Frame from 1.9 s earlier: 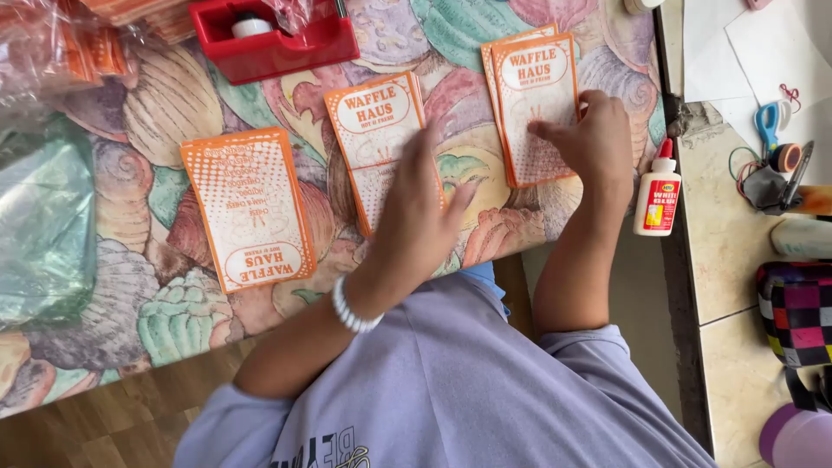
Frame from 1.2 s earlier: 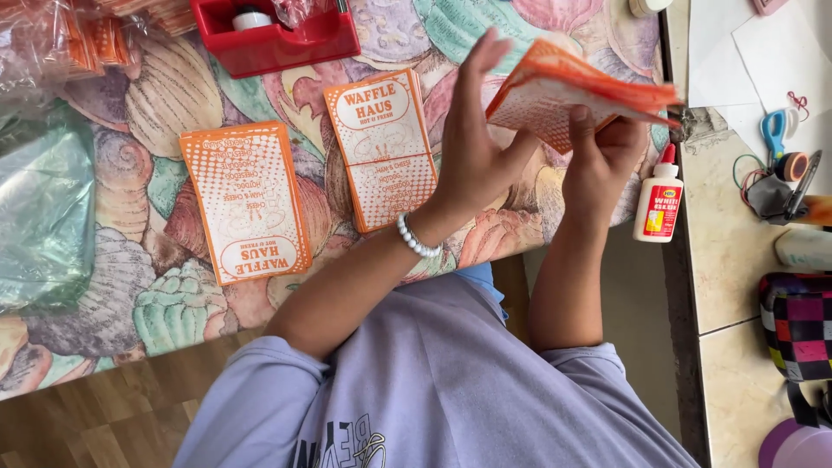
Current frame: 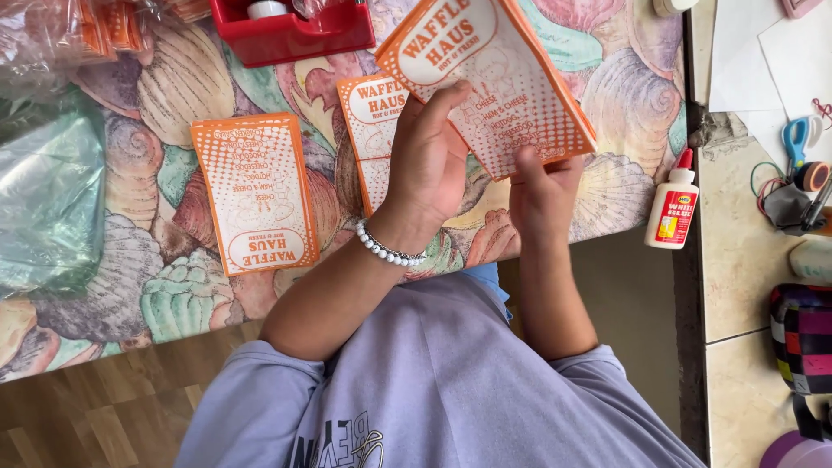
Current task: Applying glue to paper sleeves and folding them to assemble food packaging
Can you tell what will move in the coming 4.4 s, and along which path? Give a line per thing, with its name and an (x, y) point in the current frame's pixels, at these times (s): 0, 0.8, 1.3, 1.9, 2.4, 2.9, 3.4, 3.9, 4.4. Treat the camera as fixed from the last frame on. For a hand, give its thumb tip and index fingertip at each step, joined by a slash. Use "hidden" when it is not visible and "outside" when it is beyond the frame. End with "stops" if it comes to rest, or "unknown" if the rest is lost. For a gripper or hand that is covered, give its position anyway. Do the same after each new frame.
stack of orange waffle sleeves: (486, 81) (519, 155) (465, 115) (442, 88) (452, 92) (460, 95) (467, 98) (447, 76) (425, 76)
rubber-banded stack of waffle sleeves: (373, 140) (373, 140) (373, 140) (373, 140) (373, 140) (373, 140) (373, 140) (352, 189) (366, 182)
left hand: (469, 85)/(460, 56) (367, 135)/(362, 88) (409, 184)/(411, 195) (385, 168)/(380, 148) (381, 168)/(384, 160) (345, 235)/(346, 223) (380, 244)/(351, 217) (363, 182)/(373, 183) (361, 156)/(373, 166)
right hand: (523, 146)/(528, 130) (545, 121)/(579, 107) (486, 80)/(465, 77) (481, 19)/(489, 21) unknown

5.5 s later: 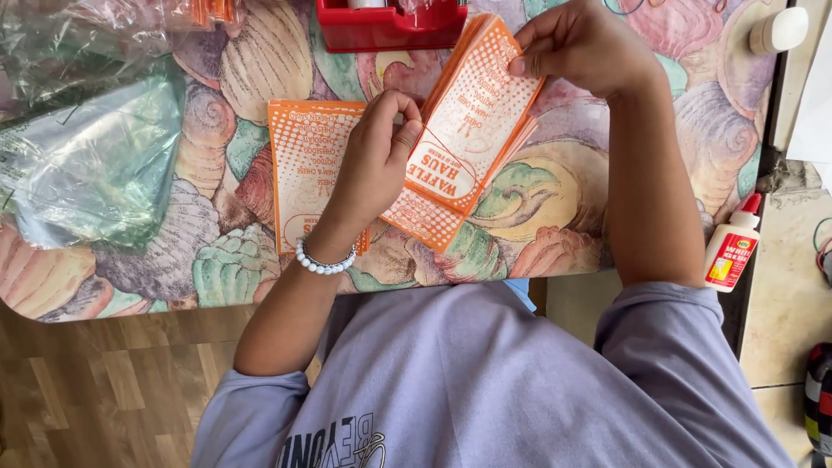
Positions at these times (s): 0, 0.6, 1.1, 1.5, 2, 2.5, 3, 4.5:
stack of orange waffle sleeves: (473, 114) (468, 142) (470, 125) (496, 84) (497, 94) (500, 161) outside hidden
rubber-banded stack of waffle sleeves: (435, 208) (462, 168) (469, 136) (496, 84) (497, 94) (501, 161) outside hidden
thick stack of orange waffle sleeves: (309, 169) (309, 169) (309, 169) (309, 169) (309, 169) (309, 169) (309, 169) (366, 190)
left hand: (414, 123)/(414, 129) (434, 127)/(432, 127) (457, 116)/(451, 117) (484, 120)/(455, 40) (467, 117)/(471, 84) (482, 150)/(489, 141) (313, 171)/(231, 126) (375, 225)/(359, 193)
right hand: (512, 73)/(503, 62) (523, 110)/(522, 101) (528, 88)/(525, 78) (582, 70)/(596, 53) (550, 102)/(560, 77) (553, 170)/(522, 155) outside/(710, 13) (396, 201)/(392, 180)

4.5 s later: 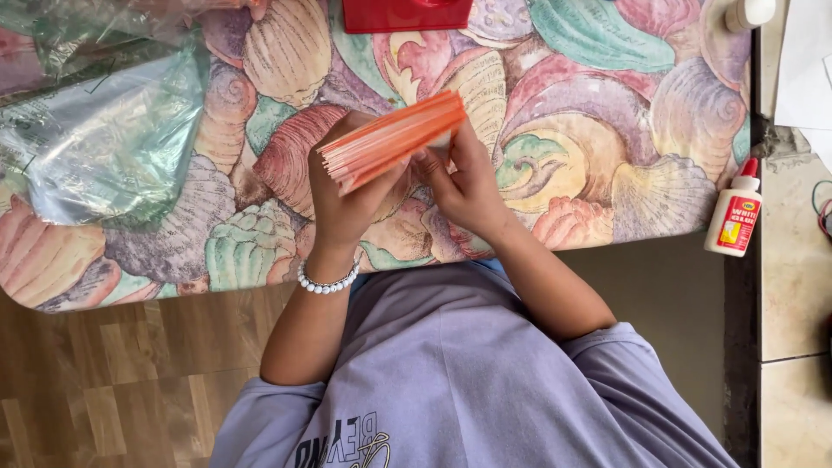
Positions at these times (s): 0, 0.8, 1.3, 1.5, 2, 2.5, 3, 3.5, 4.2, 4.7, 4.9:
thick stack of orange waffle sleeves: (393, 140) (494, 139) (494, 139) (494, 139) (494, 139) (502, 137) (424, 120) (401, 118) (405, 98) (417, 115) (418, 108)
red tape dispenser: (407, 13) outside (457, 27) outside outside outside stops
left hand: (409, 154)/(392, 129) (387, 27)/outside (418, 33)/outside outside (494, 131)/(494, 46) (450, 195)/(509, 81) (391, 189)/(403, 65) (362, 183)/(385, 65) (374, 166)/(389, 37) (407, 161)/(338, 50) (381, 144)/(344, 54)
right hand: (422, 151)/(418, 128) (463, 54)/outside (489, 77)/(523, 7) (592, 55)/outside outside (584, 91)/(674, 22) (450, 20)/(435, 8) outside outside (454, 108)/(467, 79) (454, 128)/(486, 43)

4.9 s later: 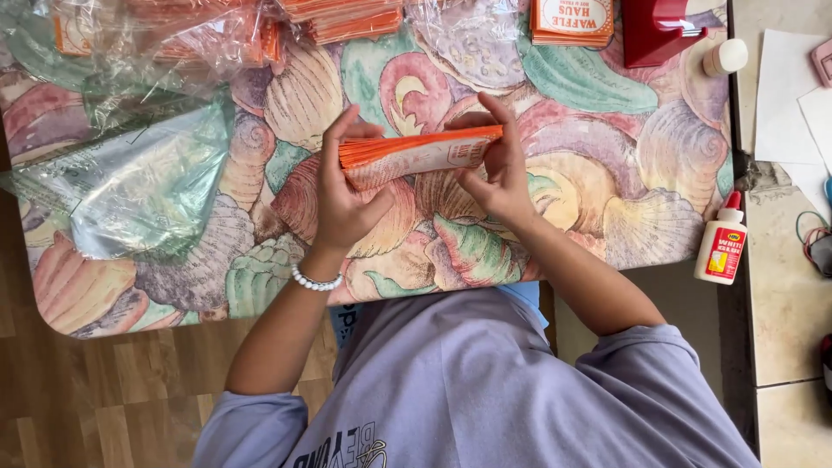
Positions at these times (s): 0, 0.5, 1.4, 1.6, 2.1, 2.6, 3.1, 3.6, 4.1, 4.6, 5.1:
thick stack of orange waffle sleeves: (420, 153) (419, 154) (394, 151) (392, 148) (386, 157) (387, 156) (379, 161) (378, 161) (371, 163) (332, 163) (317, 161)
orange waffle sleeve: hidden hidden hidden hidden (433, 141) (445, 147) (442, 147) (452, 139) (461, 135) (482, 133) (516, 138)
left hand: (387, 186)/(354, 111) (382, 168)/(364, 143) (384, 161)/(382, 172) (372, 168)/(365, 160) (379, 173)/(363, 162) (382, 178)/(363, 163) (364, 175)/(359, 170) (369, 176)/(354, 163) (375, 174)/(352, 159) (351, 171)/(315, 154) (325, 186)/(284, 167)
right hand: (453, 169)/(480, 99) (467, 159)/(502, 78) (418, 159)/(449, 95) (407, 154)/(416, 153) (406, 150)/(419, 146) (419, 149)/(433, 136) (417, 157)/(433, 139) (425, 151)/(449, 121) (438, 143)/(449, 126) (463, 137)/(480, 115) (505, 138)/(547, 116)

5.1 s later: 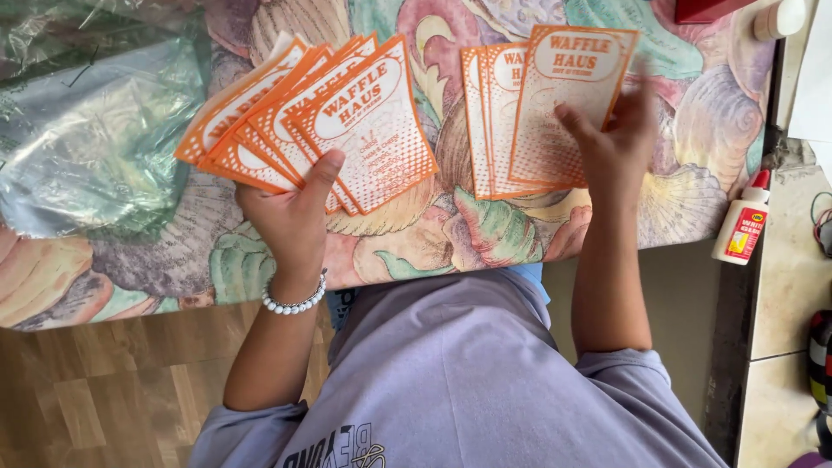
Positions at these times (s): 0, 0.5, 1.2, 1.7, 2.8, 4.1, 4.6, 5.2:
thick stack of orange waffle sleeves: (325, 124) (334, 131) (283, 130) (361, 162) (375, 62) outside (434, 20) (438, 18)
orange waffle sleeve: (567, 107) (557, 118) (549, 118) (540, 196) stops
left hand: (337, 155)/(287, 130) (346, 156)/(318, 145) (308, 157)/(249, 121) (366, 168)/(360, 162) (331, 92)/(292, 39) (375, 15)/outside (417, 85)/outside (461, 187)/(431, 119)
right hand: (551, 106)/(605, 83) (408, 129)/(435, 108) (566, 110)/(614, 83) (426, 174)/(497, 50) (439, 57)/(421, 10) (496, 19)/outside (512, 28)/outside (514, 171)/(509, 89)

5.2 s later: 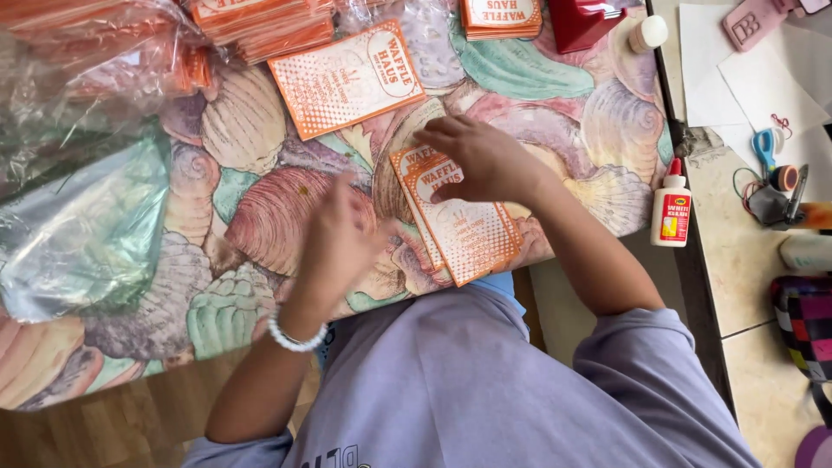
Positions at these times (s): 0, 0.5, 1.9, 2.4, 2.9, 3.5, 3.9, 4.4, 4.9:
orange waffle sleeve: hidden hidden (331, 226) (303, 224) (291, 218) stops
orange waffle sleeve: hidden hidden (383, 205) (378, 200) (361, 196) (369, 193) stops
orange waffle sleeve: hidden hidden hidden hidden (392, 182) (420, 172) (449, 176) (440, 170) (441, 166)
orange waffle sleeve: (464, 218) (459, 231) (438, 204) (430, 193) (441, 181) (472, 163) (537, 149) (541, 153) (580, 146)
left hand: (390, 218)/(351, 167) (436, 248)/(384, 186) (348, 227)/(305, 201) (346, 258)/(319, 210) (394, 266)/(373, 211) (379, 256)/(384, 214) (447, 245)/(458, 209) (486, 245)/(499, 210) (498, 248)/(509, 214)
right hand: (433, 196)/(415, 131) (441, 194)/(422, 162) (434, 177)/(442, 172) (422, 163)/(428, 161) (436, 153)/(445, 145) (480, 130)/(491, 143) (535, 114)/(538, 118) (556, 149)/(577, 104) (575, 168)/(601, 140)

